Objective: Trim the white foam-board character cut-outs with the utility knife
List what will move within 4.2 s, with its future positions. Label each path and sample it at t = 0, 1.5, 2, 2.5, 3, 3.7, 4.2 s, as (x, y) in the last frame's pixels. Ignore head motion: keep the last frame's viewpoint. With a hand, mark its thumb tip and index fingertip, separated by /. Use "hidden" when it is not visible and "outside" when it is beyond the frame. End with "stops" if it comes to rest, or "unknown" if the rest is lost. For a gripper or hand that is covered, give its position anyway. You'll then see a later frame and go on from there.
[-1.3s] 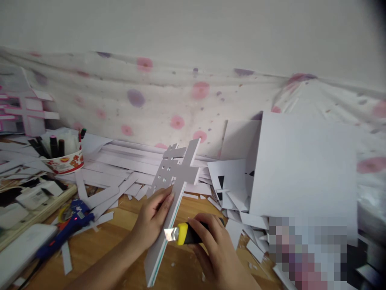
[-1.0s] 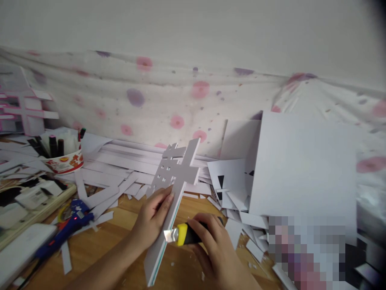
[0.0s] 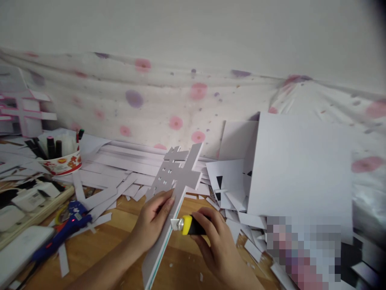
white foam-board character cut-out: (171, 185) (175, 187) (176, 188) (176, 187) (177, 187) (179, 190) (179, 191)
yellow and black utility knife: (197, 226) (202, 223) (200, 227) (201, 225) (204, 223) (211, 218) (210, 220)
left hand: (173, 199)/(181, 191) (175, 201)/(182, 190) (176, 203)/(183, 192) (175, 203)/(182, 193) (175, 204)/(182, 192) (177, 207)/(185, 196) (178, 209)/(187, 197)
right hand: (197, 235)/(191, 216) (202, 230)/(197, 214) (202, 232)/(196, 215) (203, 232)/(197, 215) (204, 229)/(200, 213) (211, 224)/(206, 206) (212, 224)/(207, 207)

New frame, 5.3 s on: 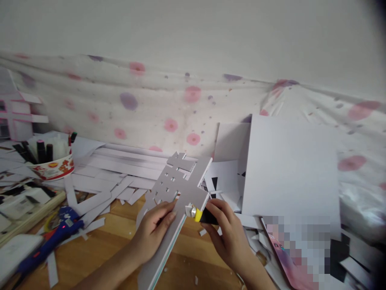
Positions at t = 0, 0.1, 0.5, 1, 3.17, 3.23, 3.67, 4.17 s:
white foam-board character cut-out: (174, 194) (174, 194) (172, 191) (171, 191) (159, 177) (159, 178) (161, 179) (163, 181)
yellow and black utility knife: (208, 217) (210, 215) (200, 222) (197, 223) (176, 251) (177, 248) (179, 246) (183, 240)
left hand: (174, 212)/(182, 201) (174, 212)/(182, 201) (170, 208)/(178, 197) (169, 208)/(177, 195) (158, 191)/(164, 184) (159, 191)/(164, 184) (161, 194)/(166, 185) (162, 196)/(168, 187)
right hand: (208, 219)/(204, 202) (209, 219)/(205, 201) (201, 228)/(194, 212) (197, 227)/(192, 212) (180, 258)/(169, 240) (181, 257)/(170, 240) (182, 254)/(172, 237) (186, 248)/(175, 232)

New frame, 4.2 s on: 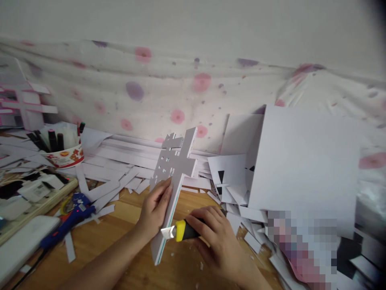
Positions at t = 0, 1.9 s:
yellow and black utility knife: (191, 230) (175, 239)
right hand: (194, 237)/(183, 221) (175, 247)/(167, 232)

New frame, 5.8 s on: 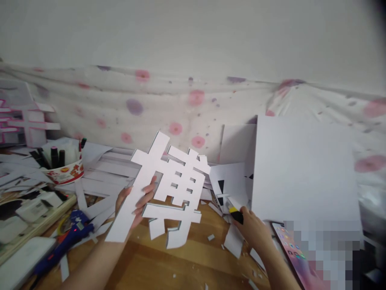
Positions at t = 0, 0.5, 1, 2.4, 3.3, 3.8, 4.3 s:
white foam-board character cut-out: (168, 188) (173, 194) (193, 202) (190, 195) (191, 194) (192, 191) (191, 191)
yellow and black utility knife: (239, 217) hidden hidden (256, 241) stops
left hand: (132, 188)/(153, 177) (136, 191)/(155, 177) (157, 199)/(166, 197) (154, 196)/(158, 202) (156, 199)/(158, 205) (161, 203)/(159, 205) (162, 201)/(160, 206)
right hand: (237, 219)/(238, 215) (225, 207)/(224, 206) (222, 207)/(218, 198) (214, 213)/(213, 201) (211, 215)/(212, 209) (210, 213)/(213, 206) (210, 213)/(215, 209)

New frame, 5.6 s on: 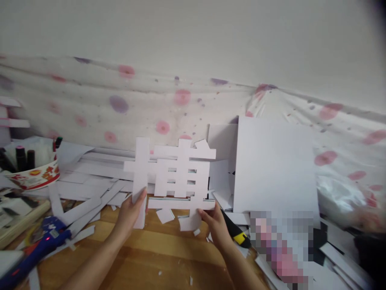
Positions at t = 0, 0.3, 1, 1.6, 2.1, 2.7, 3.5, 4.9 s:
left hand: (147, 191)/(144, 199) (154, 198)/(148, 195) (150, 197)/(145, 195) stops
right hand: (199, 208)/(202, 202) (201, 206)/(204, 200) (207, 202)/(203, 201) (208, 201)/(204, 203) (208, 201)/(204, 201) (205, 201)/(201, 202) stops

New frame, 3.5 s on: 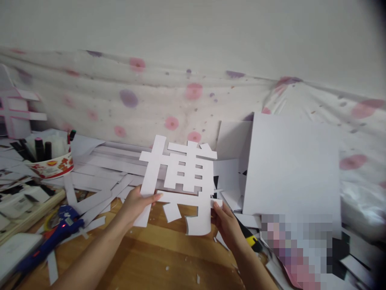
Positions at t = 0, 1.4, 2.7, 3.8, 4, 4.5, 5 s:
white foam-board character cut-out: (180, 184) (180, 181) (181, 181) (173, 188) stops
left hand: (162, 193)/(156, 194) (161, 192)/(155, 190) (161, 192)/(156, 189) (146, 177)/(148, 178) (144, 176)/(146, 179) stops
right hand: (214, 201)/(209, 202) (215, 201)/(209, 200) (214, 202)/(209, 202) (209, 206)/(205, 204) stops

